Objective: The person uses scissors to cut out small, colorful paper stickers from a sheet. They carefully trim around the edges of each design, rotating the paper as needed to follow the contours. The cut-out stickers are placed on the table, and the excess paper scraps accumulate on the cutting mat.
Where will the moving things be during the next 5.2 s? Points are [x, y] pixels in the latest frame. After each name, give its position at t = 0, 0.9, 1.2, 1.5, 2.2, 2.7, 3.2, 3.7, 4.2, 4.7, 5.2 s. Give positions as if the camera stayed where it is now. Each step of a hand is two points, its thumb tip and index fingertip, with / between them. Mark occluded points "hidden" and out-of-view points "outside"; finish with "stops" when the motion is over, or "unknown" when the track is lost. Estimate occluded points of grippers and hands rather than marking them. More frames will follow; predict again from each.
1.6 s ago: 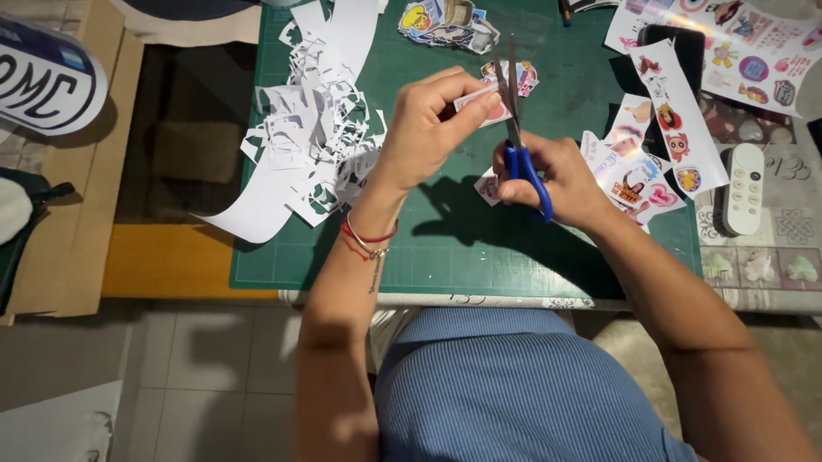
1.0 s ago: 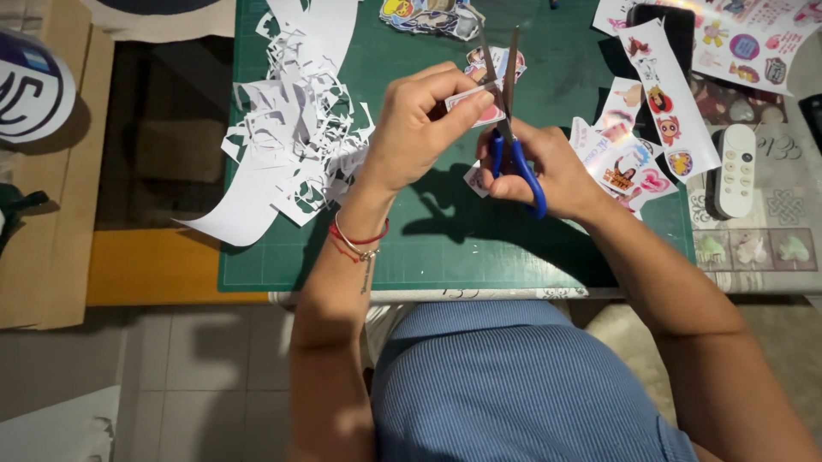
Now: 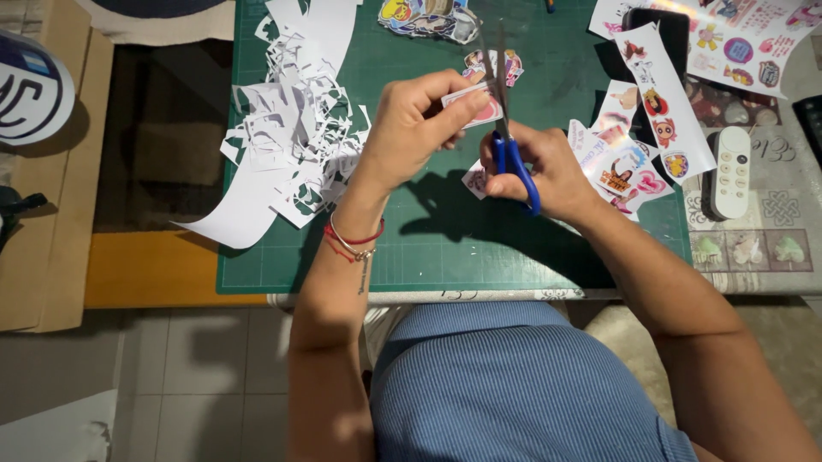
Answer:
pink rectangular sticker: [473, 105] [469, 85] [462, 78] [454, 76] [465, 80] [461, 80] [468, 87] [473, 95] [481, 104] stops
left hand: [482, 98]/[488, 112] [470, 83]/[456, 121] [461, 78]/[457, 103] [451, 69]/[429, 110] [464, 73]/[430, 112] [461, 72]/[427, 113] [469, 81]/[444, 117] [474, 86]/[443, 126] [484, 94]/[451, 129] [485, 93]/[453, 130] [481, 91]/[476, 113]

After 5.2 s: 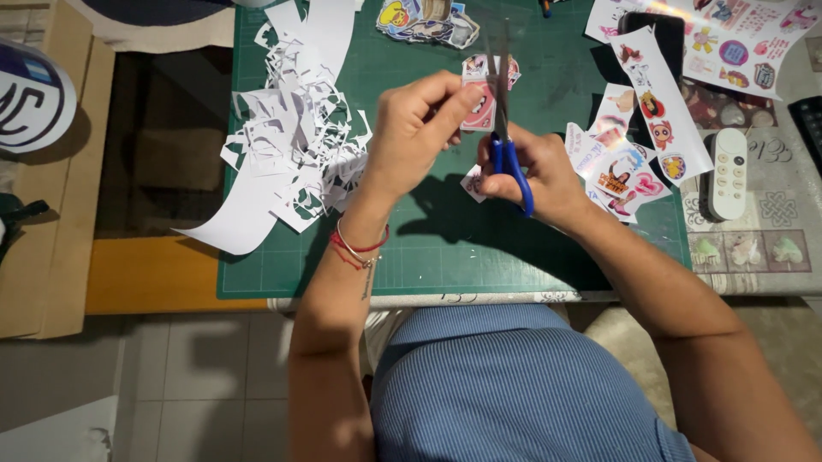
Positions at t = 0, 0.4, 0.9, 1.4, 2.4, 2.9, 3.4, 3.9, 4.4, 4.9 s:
pink rectangular sticker: [478, 107] [480, 106] [477, 97] [475, 85] [466, 92] [456, 94] [456, 99] [457, 102] [461, 106] [464, 109]
thin white paper trimming: hidden hidden [482, 54] [508, 51] [504, 51] [496, 49] [495, 54] [496, 61] hidden hidden
left hand: [478, 95]/[473, 117] [477, 102]/[481, 111] [481, 105]/[490, 92] [481, 92]/[476, 116] [478, 100]/[481, 108] [470, 97]/[470, 103] [470, 97]/[469, 111] [472, 99]/[467, 115] [478, 104]/[475, 120] [481, 107]/[483, 119]
right hand: [482, 183]/[486, 164] [486, 184]/[486, 160] [483, 178]/[483, 149] [487, 186]/[481, 148] [483, 189]/[483, 162] [477, 193]/[485, 169] stops

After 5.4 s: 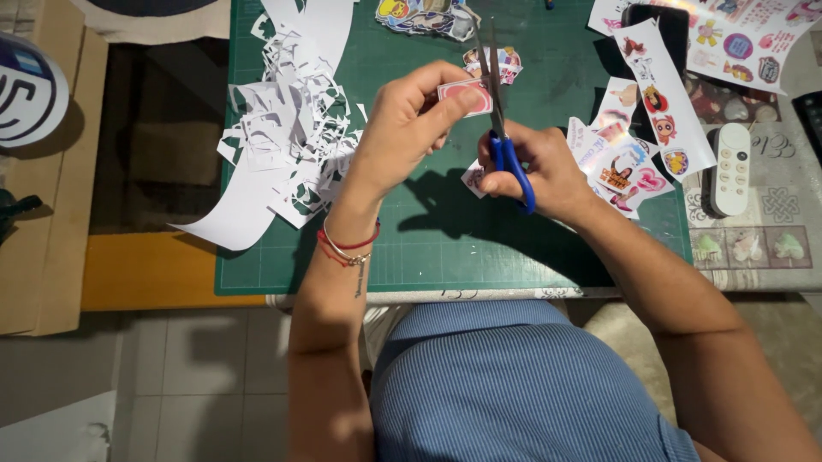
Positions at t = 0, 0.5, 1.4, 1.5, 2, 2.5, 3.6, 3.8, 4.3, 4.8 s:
blue-handled scissors: [497, 123] [493, 127] [480, 141] [501, 125] [593, 124] [584, 139] [463, 158] [460, 155] [460, 152] [485, 131]
pink rectangular sticker: [465, 99] [463, 112] [410, 119] [408, 109] hidden hidden [495, 90] stops
thin white paper trimming: hidden hidden [465, 129] [465, 129] [465, 129] hidden [341, 103] [366, 128] stops
left hand: [476, 95]/[477, 99] [476, 98]/[471, 114] [420, 111]/[422, 126] [413, 100]/[412, 118] [447, 108]/[433, 116] unknown
right hand: [481, 184]/[490, 166] [479, 191]/[479, 164] [484, 184]/[477, 185] [507, 165]/[491, 172] [570, 117]/[548, 130] [531, 132]/[547, 160] [473, 197]/[477, 152] [478, 203]/[482, 151] [474, 195]/[476, 145] [481, 179]/[483, 141]

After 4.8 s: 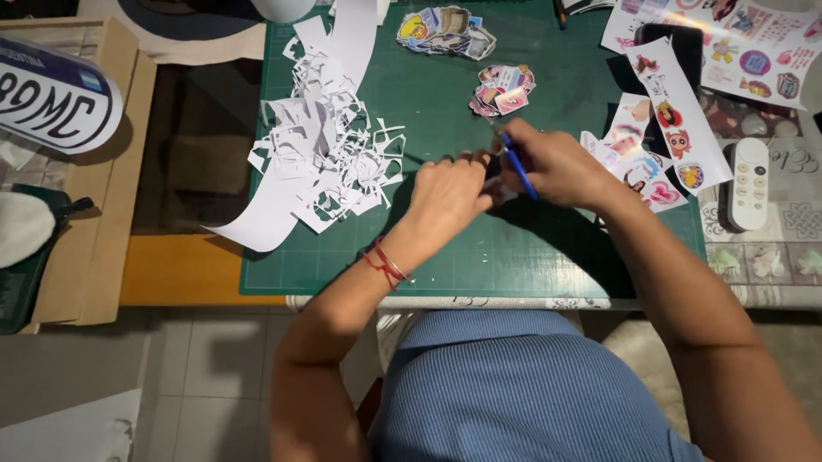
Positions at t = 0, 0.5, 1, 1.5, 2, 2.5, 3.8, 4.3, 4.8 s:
blue-handled scissors: [502, 139] [594, 76] [515, 131] [504, 142] [518, 140] [517, 138] [527, 136] [515, 136] [504, 142]
white square sticker with pink lettering: [500, 190] [507, 140] [488, 97] [487, 92] [498, 99] [494, 99] [502, 108] [485, 102] [471, 96]
left hand: [490, 198]/[473, 178] [503, 129]/[496, 142] [477, 102]/[459, 127] [471, 97]/[447, 129] [491, 109]/[480, 139] [489, 109]/[481, 142] [502, 118]/[497, 146] [489, 115]/[461, 143] [464, 96]/[465, 114]
right hand: [498, 184]/[500, 148] [540, 131]/[555, 98] [495, 197]/[493, 153] [491, 209]/[486, 165] [500, 206]/[490, 145] [495, 208]/[502, 170] [505, 201]/[506, 171] [498, 201]/[509, 178] [488, 204]/[498, 183]

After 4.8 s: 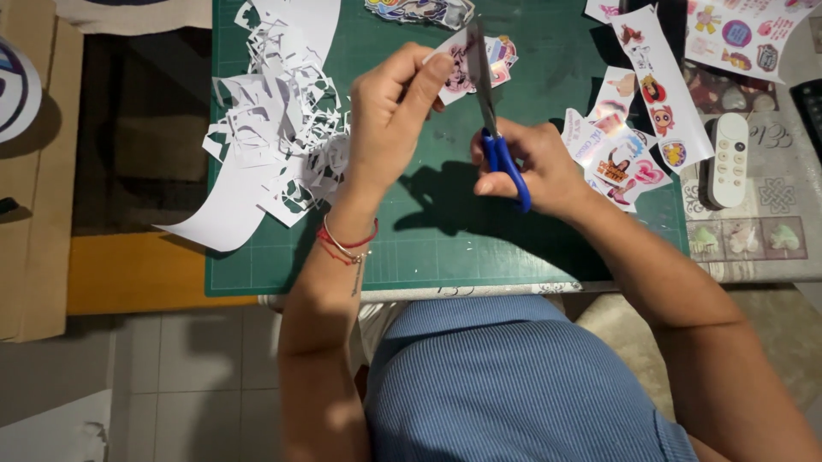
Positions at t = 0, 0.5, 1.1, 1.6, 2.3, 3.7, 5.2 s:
white square sticker with pink lettering: [455, 68] [464, 61] [474, 66] [479, 66] [473, 67] [479, 73] [494, 71]
left hand: [447, 69]/[448, 89] [455, 70]/[452, 92] [466, 78]/[462, 95] [469, 81]/[467, 93] [466, 79]/[465, 93] [457, 82]/[453, 104] [473, 86]/[462, 118]
right hand: [474, 189]/[483, 164] [474, 192]/[474, 156] [476, 190]/[475, 151] [478, 191]/[474, 145] [479, 188]/[481, 155] [473, 194]/[470, 161] [496, 195]/[484, 160]

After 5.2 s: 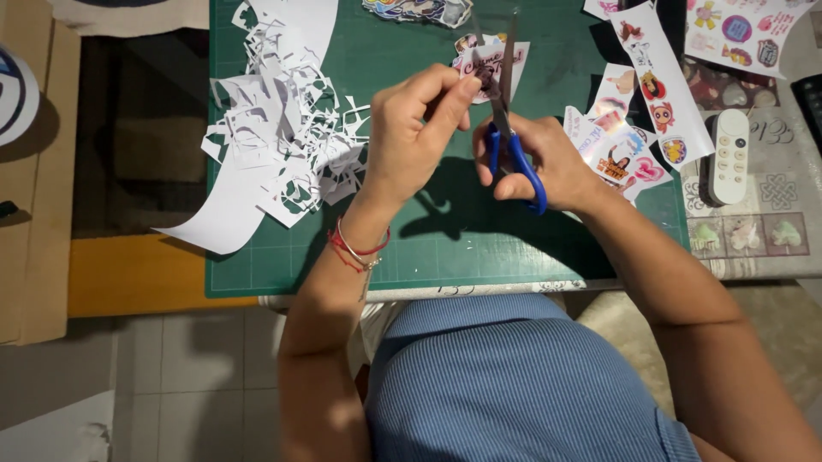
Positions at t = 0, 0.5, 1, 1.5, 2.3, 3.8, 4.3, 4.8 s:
white square sticker with pink lettering: [493, 69] [488, 72] [484, 71] [484, 82] [503, 86] [489, 109] [509, 103] [508, 98]
left hand: [472, 85]/[461, 117] [465, 83]/[457, 113] [477, 97]/[467, 125] [473, 91]/[469, 100] [483, 94]/[477, 121] [476, 105]/[476, 117] [487, 99]/[477, 128] [485, 97]/[477, 125]
right hand: [496, 195]/[484, 159] [490, 195]/[492, 163] [493, 186]/[493, 157] [500, 194]/[498, 166] [507, 193]/[478, 143] [510, 204]/[503, 171] [516, 196]/[489, 168] [503, 196]/[491, 160]

